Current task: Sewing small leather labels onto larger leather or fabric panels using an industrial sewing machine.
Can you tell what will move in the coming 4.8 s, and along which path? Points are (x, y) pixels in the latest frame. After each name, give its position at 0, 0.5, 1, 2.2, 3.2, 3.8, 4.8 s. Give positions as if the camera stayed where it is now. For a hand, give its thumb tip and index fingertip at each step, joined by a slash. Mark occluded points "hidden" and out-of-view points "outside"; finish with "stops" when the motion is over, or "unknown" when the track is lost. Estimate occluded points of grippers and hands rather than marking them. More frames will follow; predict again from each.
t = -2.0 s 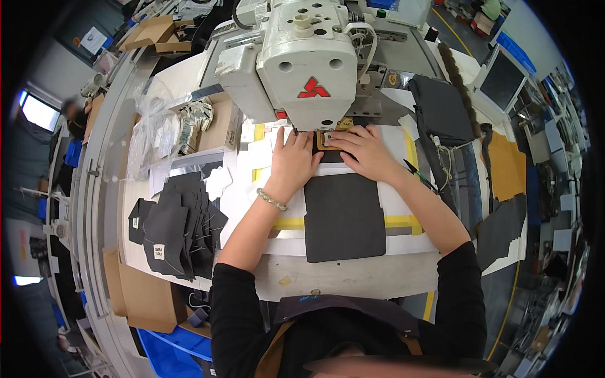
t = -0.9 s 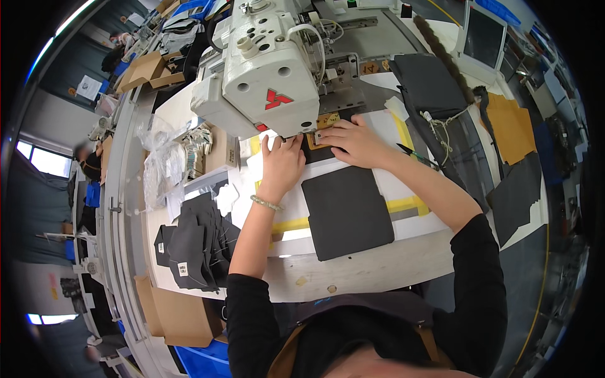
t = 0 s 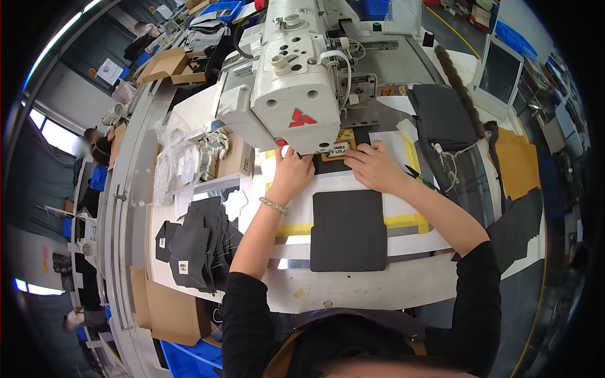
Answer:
dark panel with sewn label: (334, 163) (323, 172) (328, 175) (332, 173) (329, 164) (329, 163) (341, 160)
left hand: (309, 163)/(311, 151) (310, 181)/(317, 167) (319, 176)/(329, 168) (313, 176)/(326, 168) (312, 164)/(325, 156) (310, 175)/(315, 161) (320, 174)/(323, 169)
right hand: (356, 170)/(350, 162) (343, 183)/(337, 175) (343, 180)/(337, 172) (345, 189)/(342, 188) (341, 181)/(341, 181) (345, 185)/(348, 184) (363, 183)/(366, 168)

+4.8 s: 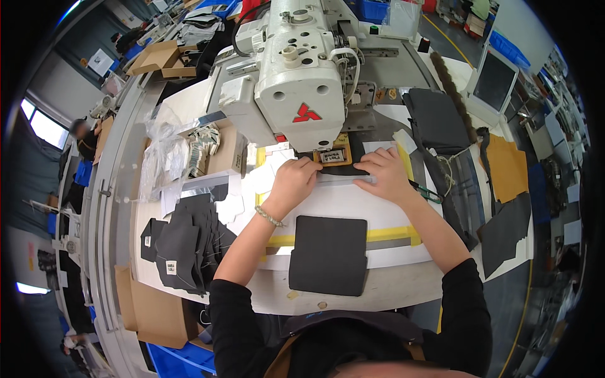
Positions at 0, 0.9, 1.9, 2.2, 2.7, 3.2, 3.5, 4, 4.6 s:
dark panel with sewn label: (336, 161) (345, 176) (337, 227) (339, 228) (339, 227) (337, 232) (310, 221) (182, 249) (176, 251)
green thread snips: (424, 192) (424, 192) (395, 186) (359, 176) (348, 184) (347, 185) (365, 181) (405, 180) (428, 179)
left hand: (313, 173)/(317, 169) (320, 201)/(330, 192) (341, 258)/(354, 249) (346, 260)/(358, 252) (348, 261)/(358, 254) (339, 256)/(346, 251) (290, 211)/(289, 208) (145, 256)/(144, 253) (159, 256)/(143, 240)
right hand: (357, 184)/(361, 169) (383, 201)/(375, 192) (398, 191)/(402, 186) (362, 182)/(346, 168) (357, 186)/(341, 181) (358, 187)/(343, 182) (371, 184)/(361, 175) (407, 183)/(401, 166) (432, 180)/(427, 165)

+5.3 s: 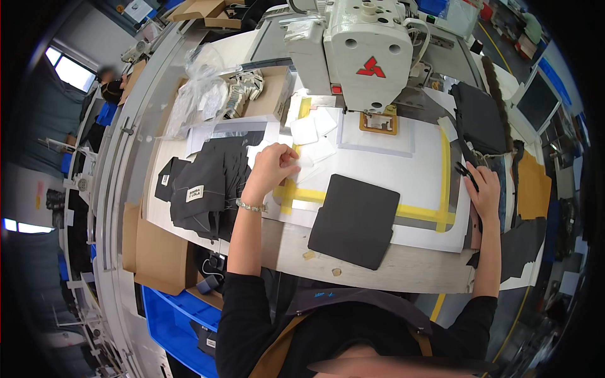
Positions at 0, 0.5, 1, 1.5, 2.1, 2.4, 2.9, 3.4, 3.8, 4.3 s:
white backing patch: (299, 176) (305, 172) (311, 184) (313, 185) (317, 173) (322, 175) (344, 165) (372, 152) (387, 152) (379, 138)
left hand: (295, 170)/(294, 156) (297, 169)/(296, 157) (312, 184)/(309, 167) (314, 192)/(313, 168) (303, 176)/(306, 168) (290, 149)/(288, 143) (342, 170)/(342, 158) (363, 150)/(367, 145) (374, 161)/(382, 156) (368, 158)/(377, 142)
right hand: (469, 178)/(470, 164) (437, 165)/(435, 155) (328, 175)/(326, 172) (324, 175)/(324, 177) (318, 169)/(320, 170) (331, 175)/(331, 172) (348, 166)/(353, 165) (384, 153)/(383, 149) (397, 159)/(396, 153) (389, 170)/(388, 148)

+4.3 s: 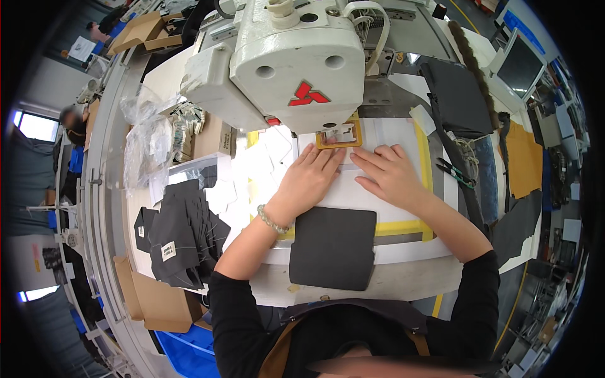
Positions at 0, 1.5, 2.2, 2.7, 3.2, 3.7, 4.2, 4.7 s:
white backing patch: (343, 147) (338, 137) (341, 135) (344, 132) (338, 132) stops
left hand: (335, 172)/(342, 153) (355, 189)/(346, 152) (354, 172)/(348, 140) (335, 168)/(345, 148) (347, 227)/(357, 206) (348, 217)/(351, 211) (349, 220)/(362, 206) (349, 217)/(356, 212)
right hand: (361, 181)/(355, 158) (353, 185)/(351, 160) (350, 182)/(349, 162) (359, 193)/(352, 172) (384, 239)/(378, 223) (384, 238)/(378, 226) (386, 235)/(381, 225) (385, 241)/(377, 231)

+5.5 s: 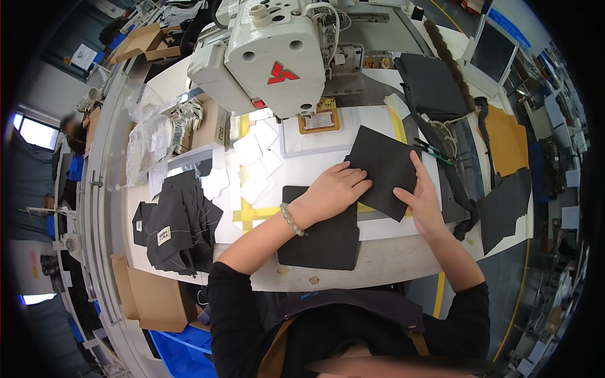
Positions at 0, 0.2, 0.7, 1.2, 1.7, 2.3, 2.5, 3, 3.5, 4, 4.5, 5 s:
plain dark panel: (382, 172) (381, 164) (360, 130) (322, 124) (320, 127) stops
bunch of cream printed labels: hidden hidden hidden hidden hidden hidden hidden hidden hidden (188, 112) (171, 120) (245, 146)
left hand: (356, 198)/(368, 179) (344, 184)/(352, 176) (325, 161)/(336, 151) (300, 154)/(305, 143) (297, 158)/(292, 143) (296, 163)/(289, 154) (295, 163)/(289, 156) (292, 165)/(288, 159) (271, 155)/(270, 149) (209, 121)/(193, 108) (169, 126)/(162, 116) (239, 150)/(236, 131)
right hand: (396, 190)/(410, 152) (395, 185)/(410, 141) (382, 146)/(385, 101) (355, 147)/(348, 133) (357, 153)/(349, 143) (361, 154)/(354, 144) (368, 150)/(363, 143) (365, 157)/(364, 147) (365, 155)/(362, 144) (366, 152)/(364, 142) (364, 152)/(361, 142) (354, 175)/(349, 148)

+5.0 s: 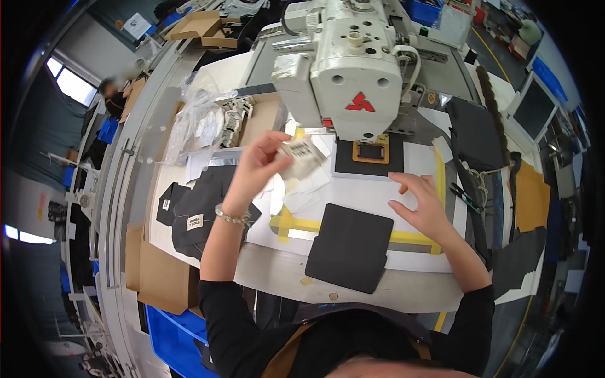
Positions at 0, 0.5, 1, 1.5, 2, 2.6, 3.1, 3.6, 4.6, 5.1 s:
bunch of cream printed labels: (302, 157) (440, 203) (446, 203) (441, 186) stops
single cream printed label: hidden hidden hidden (449, 191) (445, 189) (405, 203) (376, 166) (368, 154) (370, 153) (365, 153)
left hand: (292, 159)/(292, 140) (428, 200)/(432, 185) (434, 192)/(437, 179) (392, 183)/(401, 181) (373, 191)/(378, 189) (385, 195)/(399, 192) (362, 168)/(365, 164) (355, 163)/(360, 160) (367, 182)/(369, 157) (367, 182)/(361, 150)
right hand: (392, 206)/(393, 180) (436, 213)/(437, 189) (453, 194)/(451, 184) (456, 193)/(456, 171) (458, 199)/(451, 178) (419, 195)/(414, 189) (387, 177)/(385, 167) (380, 162)/(377, 156) (382, 170)/(382, 163) (376, 171)/(369, 157)

